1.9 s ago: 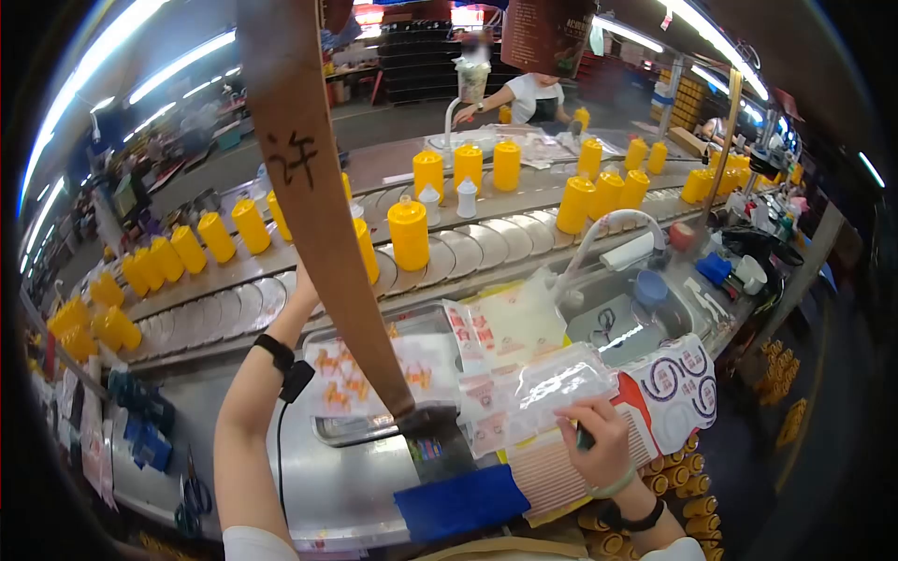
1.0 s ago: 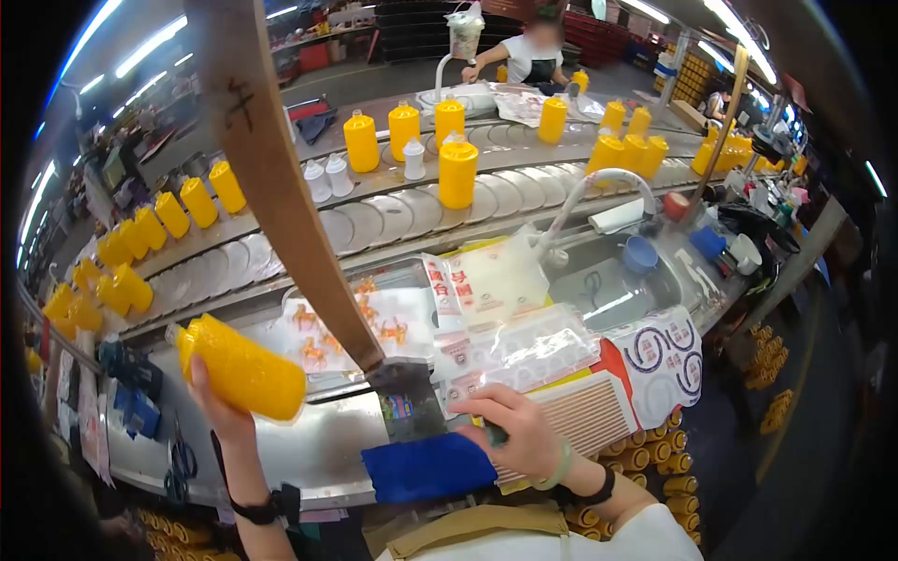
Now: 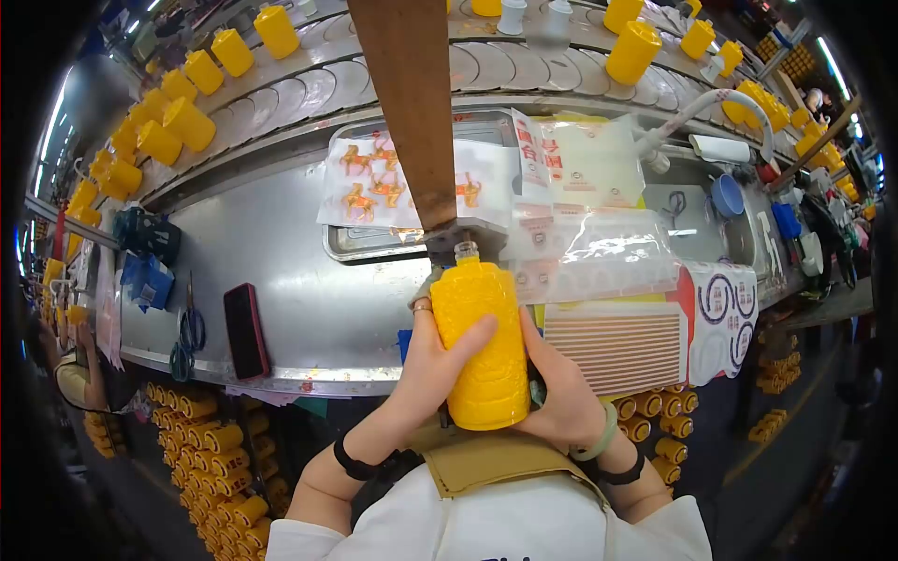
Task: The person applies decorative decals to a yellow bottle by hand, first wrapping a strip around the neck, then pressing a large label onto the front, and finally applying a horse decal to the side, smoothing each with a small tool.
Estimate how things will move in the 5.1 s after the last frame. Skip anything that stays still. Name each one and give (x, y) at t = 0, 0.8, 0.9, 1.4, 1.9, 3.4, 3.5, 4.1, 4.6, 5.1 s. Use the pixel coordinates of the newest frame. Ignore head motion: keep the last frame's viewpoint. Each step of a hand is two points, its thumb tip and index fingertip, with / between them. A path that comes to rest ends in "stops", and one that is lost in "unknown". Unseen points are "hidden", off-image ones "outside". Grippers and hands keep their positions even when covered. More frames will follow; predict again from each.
yellow embossed bottle: (480, 341) (473, 325) stops
small green squeegee: (537, 391) (598, 315) (600, 314) (610, 294) (634, 251) hidden hidden (645, 227) (620, 252) (603, 251)
purple patterned curved decal: hidden hidden hidden hidden hidden hidden (674, 219) (592, 228) (571, 249) (527, 247)
left hand: (488, 317)/(463, 289) (481, 338)/(454, 290) (481, 337)/(453, 287) (485, 344)/(453, 291) (480, 343)/(444, 287) (483, 342)/(450, 293) (486, 342)/(449, 292) (501, 340)/(449, 276) (491, 337)/(438, 268) (491, 331)/(454, 282)
right hand: (492, 409)/(523, 307) (582, 314)/(599, 311) (581, 314)/(598, 311) (589, 297)/(599, 286) (623, 251)/(626, 239) (673, 229)/(669, 223) (676, 216)/(672, 209) (609, 220)/(603, 219) (575, 247)/(577, 244) (565, 245)/(559, 241)

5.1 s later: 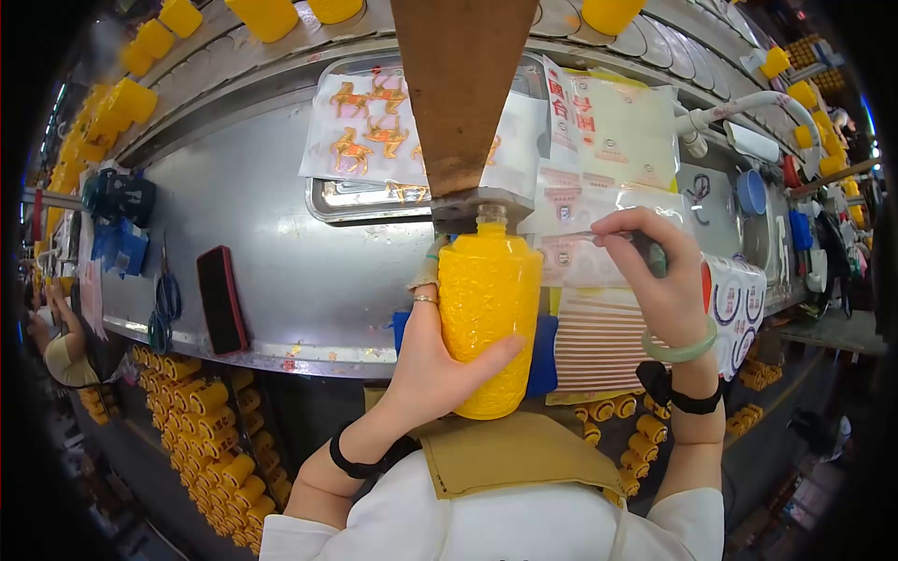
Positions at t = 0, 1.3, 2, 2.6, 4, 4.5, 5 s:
small green squeegee: (655, 258) (595, 226) (567, 298) (579, 289) (581, 292) (577, 294) (595, 300)
purple patterned curved decal: (564, 236) (510, 245) (486, 246) (501, 249) (493, 249) (501, 248) (492, 246)
left hand: (511, 336)/(467, 266) (515, 319)/(469, 241) (525, 333)/(467, 243) (508, 328)/(470, 244) (499, 327)/(458, 249) (521, 327)/(484, 249) (494, 331)/(452, 243)
right hand: (611, 242)/(604, 234) (554, 229)/(542, 222) (515, 285)/(510, 247) (532, 275)/(528, 249) (532, 272)/(530, 250) (528, 272)/(523, 246) (543, 271)/(540, 245)

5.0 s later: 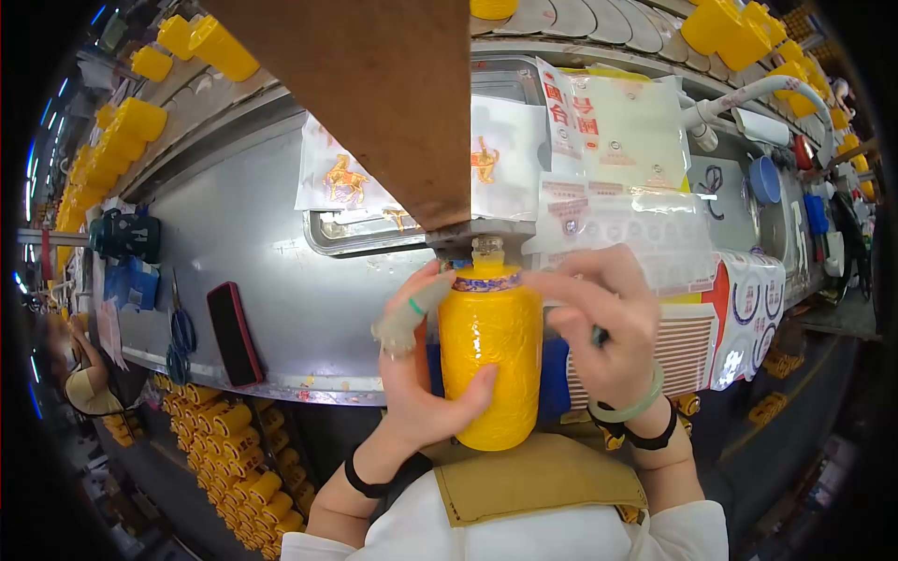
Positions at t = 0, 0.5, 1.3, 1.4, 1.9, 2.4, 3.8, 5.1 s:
small green squeegee: (599, 337) (611, 321) (594, 332) (565, 333) (584, 342) (577, 342) (586, 344) (581, 368)
left hand: (497, 368)/(446, 284) (497, 372)/(450, 288) (494, 371)/(436, 281) (509, 372)/(451, 286) (494, 370)/(445, 288) (498, 370)/(461, 293) (424, 347)/(466, 260) (359, 305)/(437, 273)
right hand: (544, 307)/(539, 281) (558, 301)/(550, 277) (538, 309)/(531, 281) (518, 315)/(510, 284) (543, 324)/(531, 283) (535, 325)/(521, 285) (539, 344)/(549, 277) (521, 412)/(557, 298)

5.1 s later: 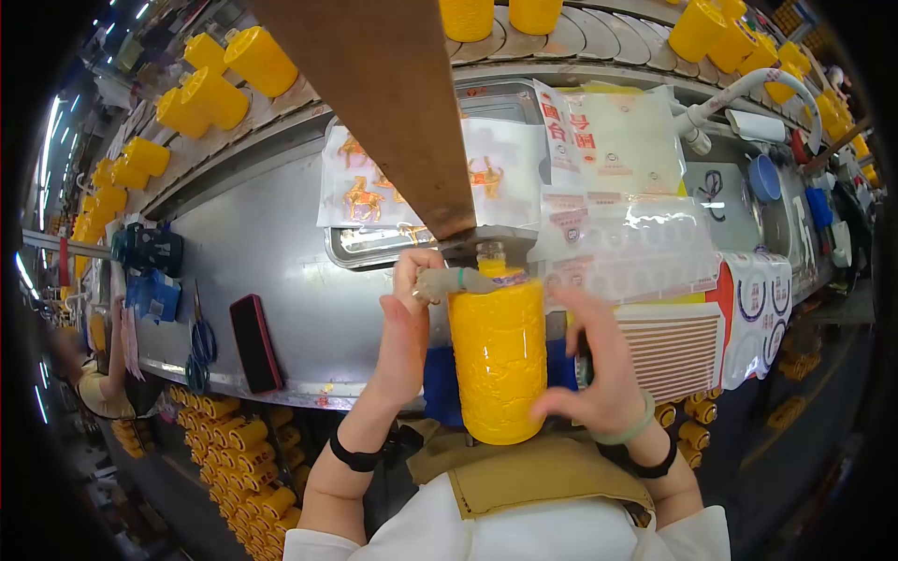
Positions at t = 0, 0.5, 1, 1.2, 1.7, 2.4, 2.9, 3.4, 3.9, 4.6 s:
small green squeegee: (582, 358) (562, 394) (542, 425) (551, 415) (546, 437) (551, 438) (546, 422) (544, 433) (541, 444) (516, 277)
purple patterned curved decal: (507, 279) (516, 277) (504, 277) (506, 278) (510, 276) (512, 277) (510, 275) (506, 275) (513, 276) (482, 282)
left hand: (378, 297)/(447, 276) (396, 278)/(458, 264) (373, 280)/(445, 268) (386, 275)/(457, 272) (390, 277)/(455, 270) (420, 273)/(459, 272) (433, 275)/(457, 271) (405, 286)/(448, 262) (436, 284)/(475, 263) (545, 364)/(488, 289)
right hand: (527, 402)/(556, 294) (541, 411)/(519, 356) (541, 410)/(543, 335) (544, 409)/(552, 332) (549, 412)/(553, 339) (550, 411)/(550, 346) (545, 404)/(546, 348) (537, 408)/(552, 330) (546, 417)/(534, 359) (539, 255)/(514, 250)

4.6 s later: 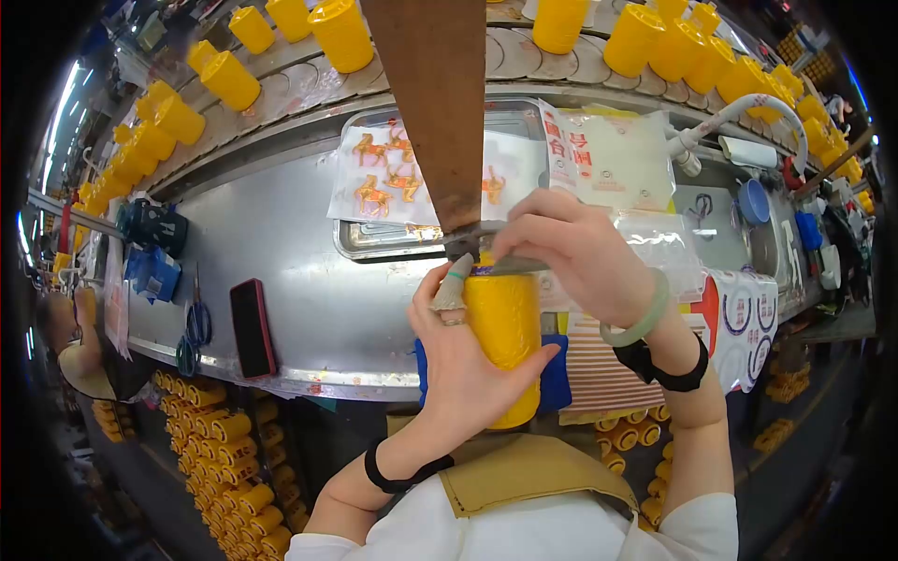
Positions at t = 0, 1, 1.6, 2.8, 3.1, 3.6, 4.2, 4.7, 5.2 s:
small green squeegee: (516, 264) (516, 258) (522, 266) (636, 324) (652, 332) (608, 430) (576, 431) stops
thin gold strip decal: hidden hidden hidden (606, 318) (620, 325) (549, 407) (507, 422) stops
left hand: (538, 352)/(490, 276) (523, 344)/(471, 267) (517, 339)/(471, 266) (499, 408)/(444, 338) (503, 408)/(452, 351) (498, 410)/(454, 355) (503, 432)/(453, 361) (492, 426)/(452, 357) (492, 423)/(451, 352)
right hand: (537, 246)/(516, 238) (534, 248)/(519, 239) (534, 252)/(524, 245) (621, 324)/(632, 316) (644, 330)/(645, 325) (571, 416)/(574, 412) (535, 424)/(542, 424) (527, 421)/(539, 420) (530, 417)/(542, 417)

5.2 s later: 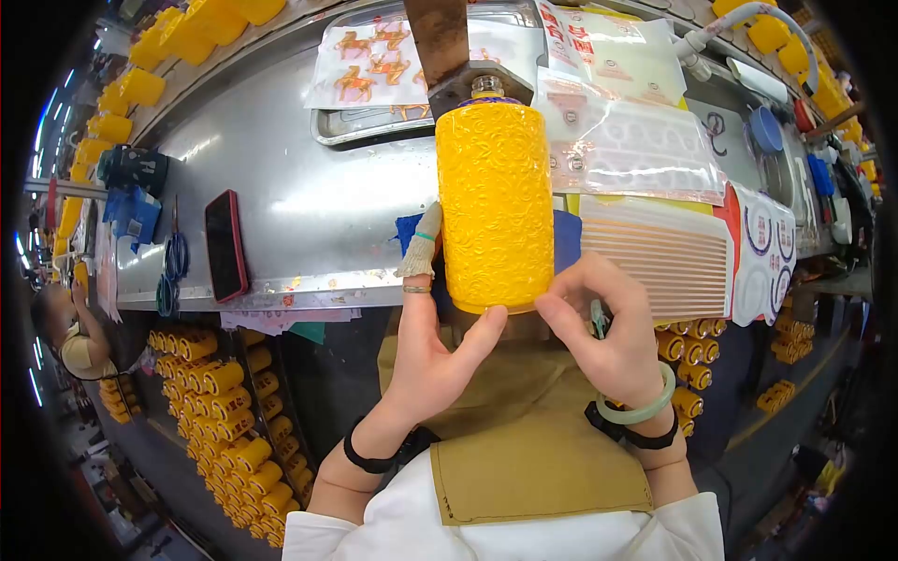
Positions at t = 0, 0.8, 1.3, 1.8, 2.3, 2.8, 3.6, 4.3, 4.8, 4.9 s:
small green squeegee: (598, 318) (592, 324) (595, 322) (609, 319) (612, 320) (624, 335) (610, 315) (619, 322) (607, 317) (607, 315)
left hand: (493, 316)/(437, 215) (500, 330)/(421, 239) (486, 316)/(492, 305) (481, 309)/(498, 301) (493, 317)/(510, 309) (480, 311)/(482, 299) (491, 318)/(495, 300) (471, 316)/(473, 292) (479, 306)/(482, 296) (474, 306)/(480, 296)
right hand: (543, 305)/(558, 305) (540, 305)/(559, 304) (543, 304)/(558, 304) (556, 308)/(566, 303) (558, 308)/(569, 304) (565, 323)/(578, 318) (560, 306)/(572, 302) (569, 309)/(580, 307) (557, 306)/(566, 300) (558, 306)/(567, 298)

